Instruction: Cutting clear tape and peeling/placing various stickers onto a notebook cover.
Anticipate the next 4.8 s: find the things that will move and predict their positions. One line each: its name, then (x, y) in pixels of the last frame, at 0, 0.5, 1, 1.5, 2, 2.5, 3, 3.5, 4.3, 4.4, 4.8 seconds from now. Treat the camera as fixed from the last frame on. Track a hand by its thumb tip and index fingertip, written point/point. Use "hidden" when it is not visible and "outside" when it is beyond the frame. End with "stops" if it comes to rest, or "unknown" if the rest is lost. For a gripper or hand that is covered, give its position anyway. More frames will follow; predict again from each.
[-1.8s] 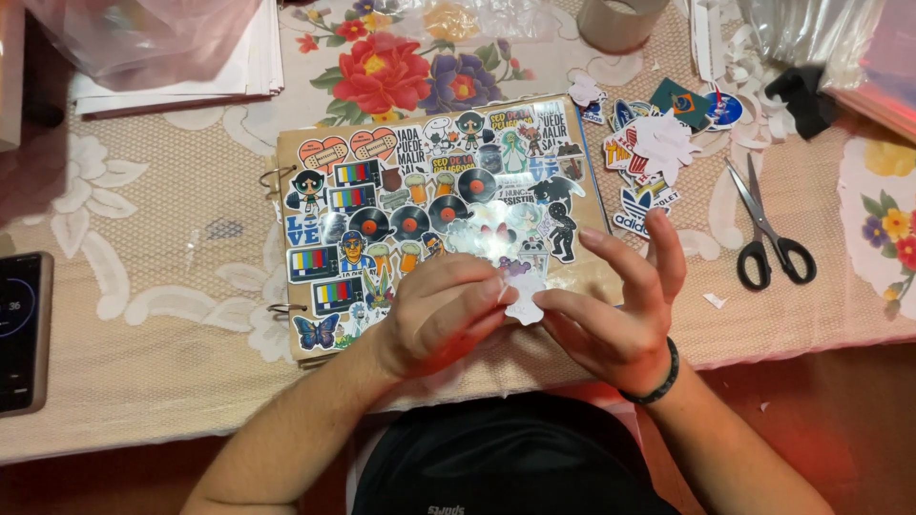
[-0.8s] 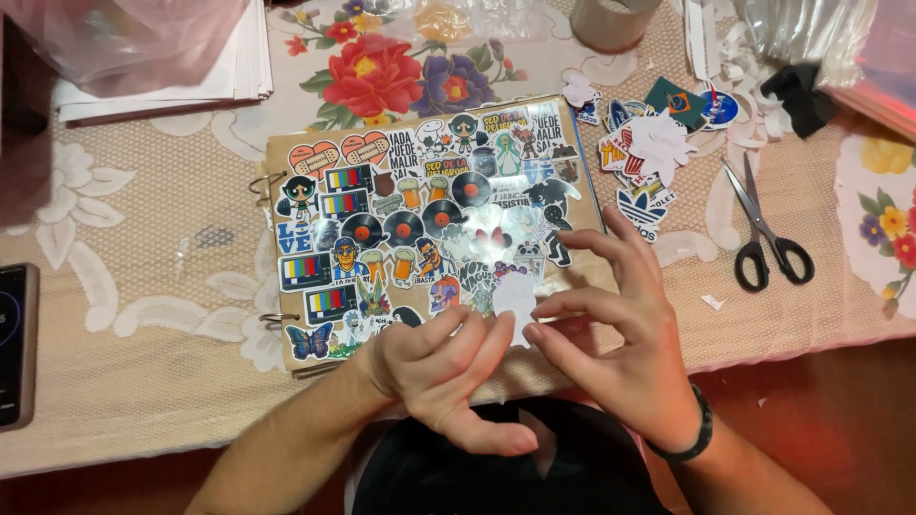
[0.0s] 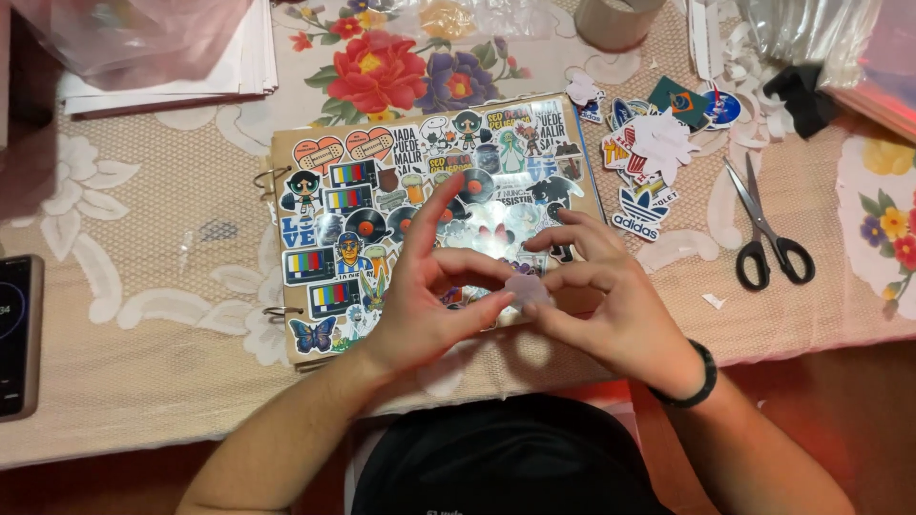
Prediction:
yellow and gray sticker with white back: (527, 290) (519, 273) (503, 267) (496, 263) (500, 260) (497, 262) (493, 257) (497, 263) stops
left hand: (513, 300)/(456, 180) (516, 295)/(468, 179) (502, 280)/(443, 175) (497, 274)/(442, 173) (501, 276)/(444, 170) (502, 275)/(441, 170) (492, 268)/(443, 175) (497, 279)/(461, 187) (500, 278)/(457, 184) (501, 278)/(460, 182) (508, 281)/(458, 182)
right hand: (525, 309)/(528, 302) (525, 288)/(525, 293) (529, 275)/(539, 276) (522, 272)/(524, 272) (520, 268)/(538, 256) (513, 267)/(516, 269) (506, 279)/(507, 280) (509, 285)/(507, 283) (522, 283)/(520, 280) (522, 282)/(522, 276) (525, 270)/(535, 269)

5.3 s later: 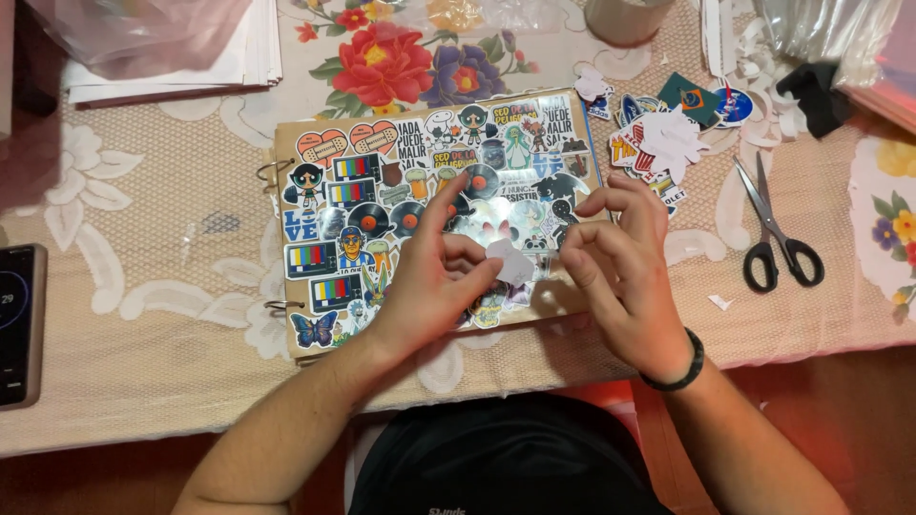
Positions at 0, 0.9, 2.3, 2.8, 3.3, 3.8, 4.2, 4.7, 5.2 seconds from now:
small clear tape piece: hidden (527, 276) (522, 274) (524, 284) (519, 291) (523, 292) (524, 292) (513, 302) (512, 320)
clear tape strip: hidden hidden hidden hidden hidden hidden (519, 402) (538, 451) (562, 489)
left hand: (497, 264)/(467, 180) (515, 285)/(480, 194) (513, 274)/(456, 169) (514, 291)/(471, 299) (507, 338)/(497, 333) (516, 348)/(521, 360) (503, 380)/(500, 385) (518, 419)/(520, 446) (509, 402)/(546, 490)
right hand: (569, 251)/(566, 259) (548, 279)/(541, 276) (531, 269)/(535, 269) (535, 285)/(540, 279) (528, 295)/(528, 292) (531, 294)/(530, 294) (538, 291)/(540, 302) (528, 303)/(533, 324) (520, 320)/(538, 339)

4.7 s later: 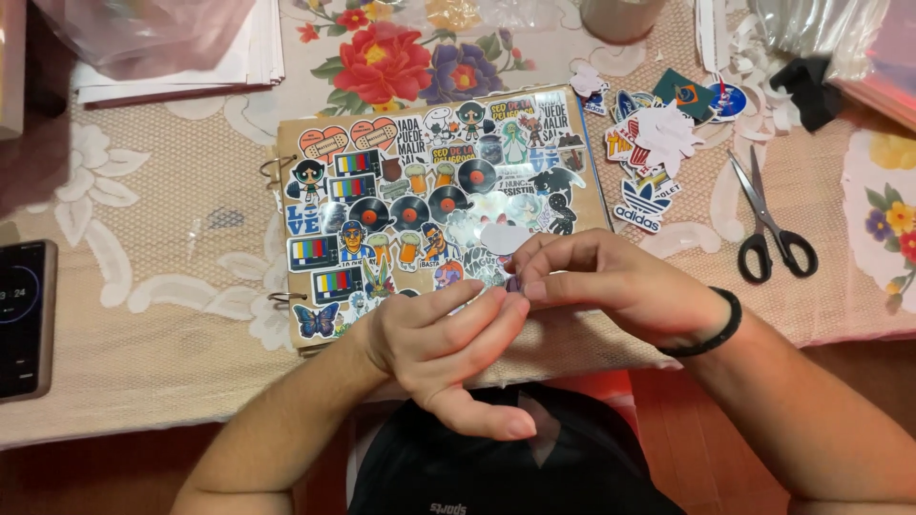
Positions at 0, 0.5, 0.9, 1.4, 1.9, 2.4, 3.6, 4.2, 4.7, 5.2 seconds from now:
small clear tape piece: (515, 286) (514, 302) (521, 297) (526, 294) (533, 292) (541, 296) (553, 294) (553, 279) (556, 271) (546, 278)
clear tape strip: (540, 428) (564, 462) (542, 402) hidden hidden hidden hidden hidden hidden hidden
left hand: (520, 399)/(523, 420) (511, 382)/(548, 462) (525, 376)/(530, 394) (521, 293)/(469, 268) (525, 299)/(453, 156) (529, 308)/(467, 223) (544, 301)/(487, 167) (547, 289)/(479, 147) (547, 280)/(478, 148) (542, 281)/(482, 159)
right hand: (530, 288)/(534, 308) (522, 302)/(540, 322) (528, 304)/(528, 289) (535, 307)/(537, 296) (545, 299)/(542, 293) (556, 299)/(547, 297) (560, 292)/(568, 290) (560, 279)/(566, 273) (568, 272)/(569, 270) (558, 282)/(563, 288)

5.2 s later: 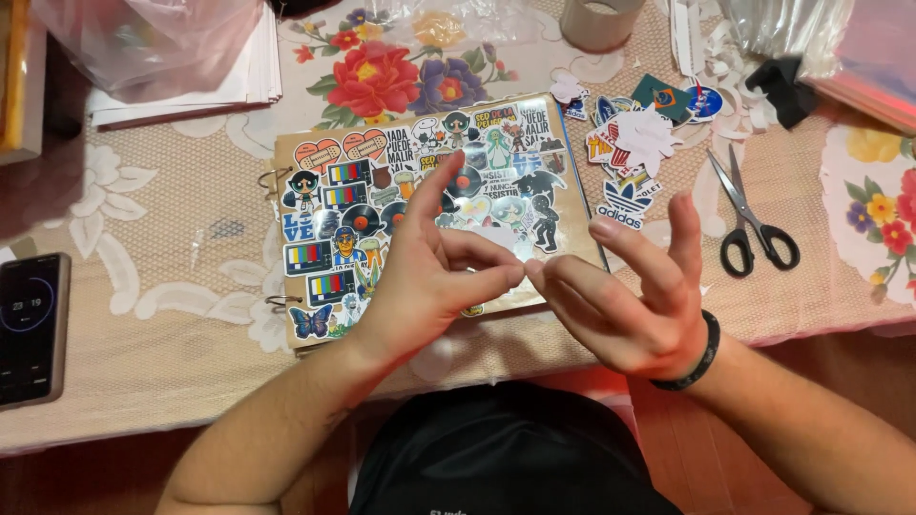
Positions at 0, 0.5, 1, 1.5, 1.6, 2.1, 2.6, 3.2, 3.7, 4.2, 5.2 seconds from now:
yellow and gray sticker with white back: (498, 236) (474, 234) (474, 235) (492, 254) (493, 264) (496, 253) (548, 233) (531, 277) stops
left hand: (520, 270)/(464, 159) (429, 232)/(384, 166) (445, 246)/(399, 168) (478, 253)/(493, 225) (485, 259)/(495, 231) (488, 271)/(442, 182) (472, 250)/(436, 180) (489, 289)/(485, 207) (510, 308)/(517, 234) (513, 320)/(510, 235) (492, 347)/(481, 337)
right hand: (535, 270)/(540, 275) (511, 244)/(491, 228) (495, 266)/(489, 240) (508, 265)/(503, 248) (508, 273)/(501, 256) (522, 269)/(526, 254) (575, 232)/(578, 231) (548, 273)/(557, 272) (550, 275)/(563, 272) (540, 267)/(570, 210) (650, 296)/(559, 216)

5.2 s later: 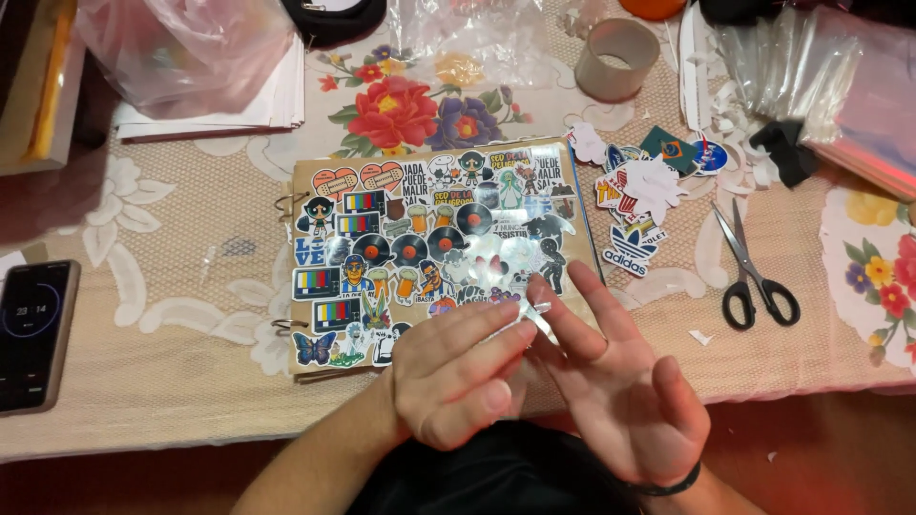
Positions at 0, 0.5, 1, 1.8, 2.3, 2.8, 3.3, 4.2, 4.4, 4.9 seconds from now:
clear tape strip: (540, 319) (521, 320) (524, 327) (526, 346) (534, 345) (533, 342) (520, 333) (515, 296) (519, 288) (515, 286)
clear tape strip: hidden (539, 452) (502, 462) (548, 510) hidden hidden hidden hidden hidden hidden
left hand: (506, 399)/(497, 391) (508, 447)/(520, 452) (475, 476)/(507, 358) (527, 443)/outside (527, 340)/(524, 312) (526, 367)/(476, 266) (516, 355)/(503, 349) (516, 298)/(494, 219) (517, 302)/(508, 207) (511, 291)/(502, 200)
right hand: (666, 363)/(576, 270) (664, 415)/(582, 277) (588, 373)/(586, 298) (549, 351)/(536, 341) (540, 345)/(542, 345) (561, 343)/(541, 346) (521, 341)/(512, 331) (523, 305)/(520, 292) (533, 293)/(525, 287) (517, 301)/(526, 296)

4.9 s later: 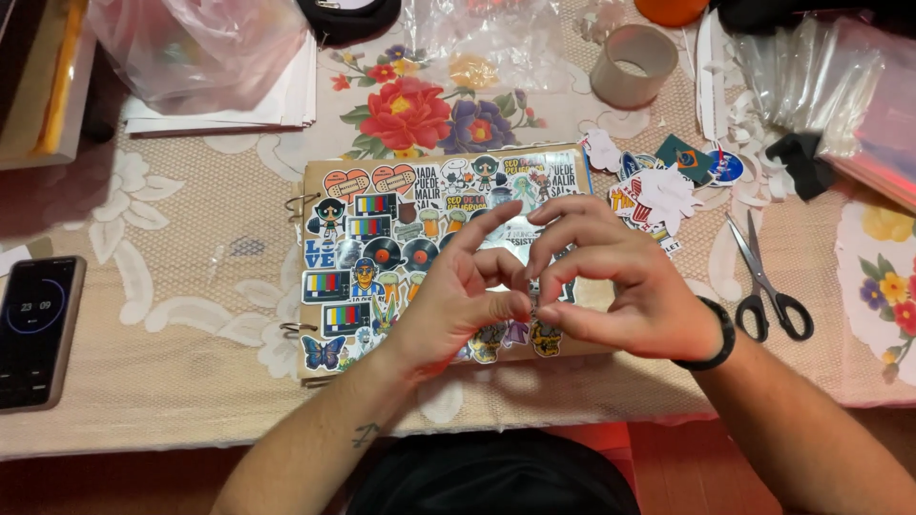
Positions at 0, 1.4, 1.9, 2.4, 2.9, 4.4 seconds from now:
clear tape strip: hidden hidden (516, 312) (570, 311) (602, 349) (585, 335)
left hand: (531, 303)/(520, 207) (416, 236)/(426, 223) (510, 326)/(510, 320) (491, 319)/(487, 311) (560, 351)/(593, 393) (571, 336)/(573, 250)
right hand: (538, 313)/(547, 309) (580, 31)/(583, 30) (529, 327)/(520, 290) (590, 325)/(588, 322) (639, 354)/(625, 352) (617, 337)/(605, 333)

